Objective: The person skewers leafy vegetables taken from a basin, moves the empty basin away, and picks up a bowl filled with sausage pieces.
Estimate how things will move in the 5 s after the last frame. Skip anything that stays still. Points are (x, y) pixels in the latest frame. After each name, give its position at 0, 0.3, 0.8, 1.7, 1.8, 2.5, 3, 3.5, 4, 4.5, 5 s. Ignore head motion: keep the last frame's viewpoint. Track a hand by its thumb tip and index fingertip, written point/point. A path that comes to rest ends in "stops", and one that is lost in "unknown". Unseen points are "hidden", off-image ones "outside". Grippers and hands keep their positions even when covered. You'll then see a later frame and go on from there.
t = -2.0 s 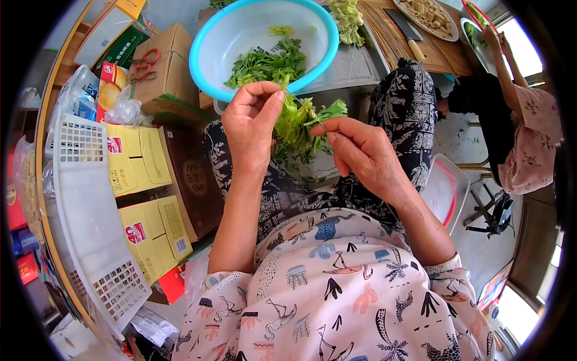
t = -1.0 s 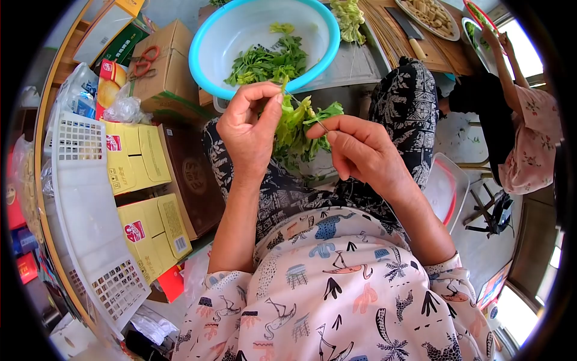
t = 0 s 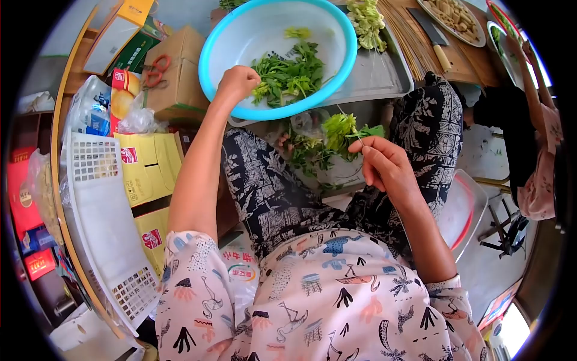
metal skewer threaded with leafy greens: (345, 133) (350, 128) (341, 137) (328, 107) (327, 107) (327, 140) (314, 164) (312, 165) (307, 169) (304, 177) (304, 182)
pale yellow-green forked sprig: hidden hidden (244, 86) (319, 159) (318, 159) (287, 154) (280, 152) (280, 152) (275, 154) (271, 159) (270, 163)
left hand: (255, 84)/(258, 81) (260, 85)/(261, 82) (243, 77)/(244, 78) (313, 149)/(320, 141) (311, 150)/(316, 138) (279, 135)/(284, 123) (271, 134)/(280, 122) (273, 135)/(281, 124) (273, 138)/(278, 127) (274, 144)/(279, 133) (272, 148)/(279, 139)
right hand: (366, 147)/(353, 151) (366, 148)/(355, 150) (363, 152)/(351, 156) (346, 139)/(343, 132) (344, 139)/(343, 135) (352, 168)/(334, 166) (339, 191)/(328, 187) (339, 190)/(328, 187) (337, 193)/(326, 190) (336, 197)/(322, 196) (335, 196)/(317, 200)

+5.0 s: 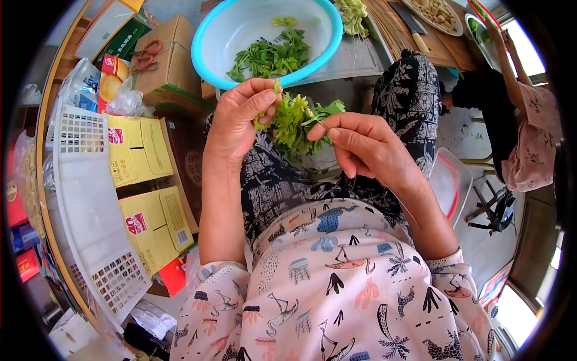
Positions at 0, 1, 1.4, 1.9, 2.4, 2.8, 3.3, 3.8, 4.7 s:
metal skewer threaded with leafy greens: (302, 119) (312, 115) (302, 125) (311, 124) (340, 91) (347, 85) (351, 89) (359, 86) (343, 92)
left hand: (270, 92)/(275, 88) (301, 107)/(307, 90) (299, 101)/(308, 98) (323, 115)/(328, 109) (251, 47)/(251, 46) (271, 65)/(276, 59) (250, 36)/(254, 32) (277, 24)/(281, 19) (273, 35)/(276, 39)
right hand: (334, 129)/(315, 139) (339, 128)/(319, 142) (351, 133)/(337, 146) (345, 125)/(335, 136) (364, 105)/(353, 111) (365, 104)/(354, 110) (366, 109)/(358, 116) (372, 109)/(363, 115) (358, 111)/(351, 117)

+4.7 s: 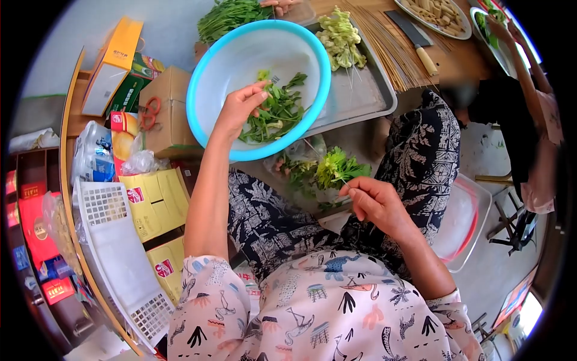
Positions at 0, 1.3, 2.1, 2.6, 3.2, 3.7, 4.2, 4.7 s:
metal skewer threaded with leafy greens: (338, 170) (295, 157) (296, 207) (293, 209) stops
dark green leafy sprig: (268, 99) hidden (258, 196) (253, 195) (251, 196) (250, 197) stops
left hand: (264, 95)/(268, 97) (273, 182)/(271, 169) (252, 174)/(259, 163) (244, 170)/(251, 161) unknown
right hand: (352, 193)/(346, 197) (310, 176)/(310, 177) (324, 226)/(316, 223) (322, 232)/(313, 230) stops

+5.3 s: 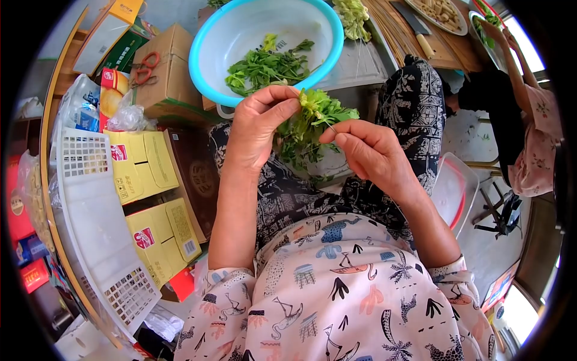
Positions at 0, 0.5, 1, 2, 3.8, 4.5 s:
metal skewer threaded with leafy greens: (316, 117) (345, 101) (343, 97) (342, 101) (325, 123) (326, 129)
small yellow-green leafy sprig: (269, 42) (269, 42) (270, 39) (274, 41) (272, 99) (267, 101)
left hand: (294, 101)/(296, 91) (247, 45)/(250, 44) (269, 46)/(268, 40) (271, 27)/(272, 25) (278, 74)/(285, 68) (276, 80)/(281, 72)
right hand: (341, 138)/(329, 145) (365, 125)/(353, 129) (363, 120)/(352, 124) (367, 124)/(356, 127) (363, 152)/(350, 157) (364, 155)/(349, 161)

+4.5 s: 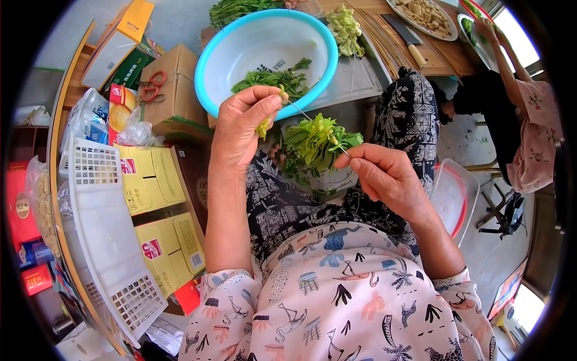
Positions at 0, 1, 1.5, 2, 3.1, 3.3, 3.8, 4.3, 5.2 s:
metal skewer threaded with leafy greens: (320, 141) (349, 116) (352, 112) (348, 113) (349, 112) (349, 112) (347, 115) (346, 119) (306, 129)
bright green long-stemmed sprig: hidden hidden hidden hidden hidden hidden hidden (265, 73) (274, 104)
left hand: (275, 99)/(279, 91) (264, 77)/(266, 73) (261, 80)/(263, 73) (231, 78)/(229, 74) (244, 81)/(245, 78) (265, 75)/(266, 75) (292, 89)/(292, 84) (256, 55)/(256, 53) (263, 88)/(265, 83)
right hand: (356, 162)/(343, 169) (371, 136)/(361, 140) (374, 133)/(363, 136) (369, 132)/(358, 136) unknown

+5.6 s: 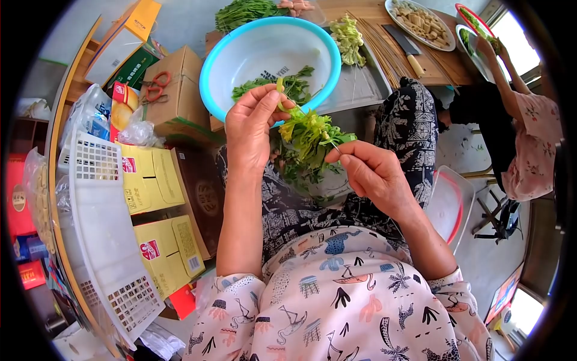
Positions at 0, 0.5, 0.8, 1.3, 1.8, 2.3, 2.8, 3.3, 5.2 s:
metal skewer threaded with leafy greens: (316, 134) (314, 136) (314, 137) (314, 140) (317, 144) (330, 131) (349, 123) (347, 124) (312, 138)
bright green long-stemmed sprig: (285, 108) (285, 111) (285, 113) (285, 118) (288, 124) hidden hidden hidden hidden
dark green leafy sprig: hidden hidden hidden hidden hidden hidden hidden (252, 110) (274, 133)
left hand: (274, 93)/(278, 88) (276, 94)/(278, 89) (275, 98)/(276, 90) (274, 103)/(277, 94) (281, 110)/(284, 104) (286, 101)/(290, 96) (250, 100)/(254, 99) (244, 105)/(252, 105) (272, 99)/(277, 95)
right hand: (346, 160)/(334, 165) (345, 159)/(333, 164) (345, 160)/(333, 165) (347, 162)/(335, 168) (350, 162)/(338, 170) (359, 148)/(348, 155) (370, 139)/(360, 146) (367, 141)/(357, 146) (342, 156)/(331, 165)

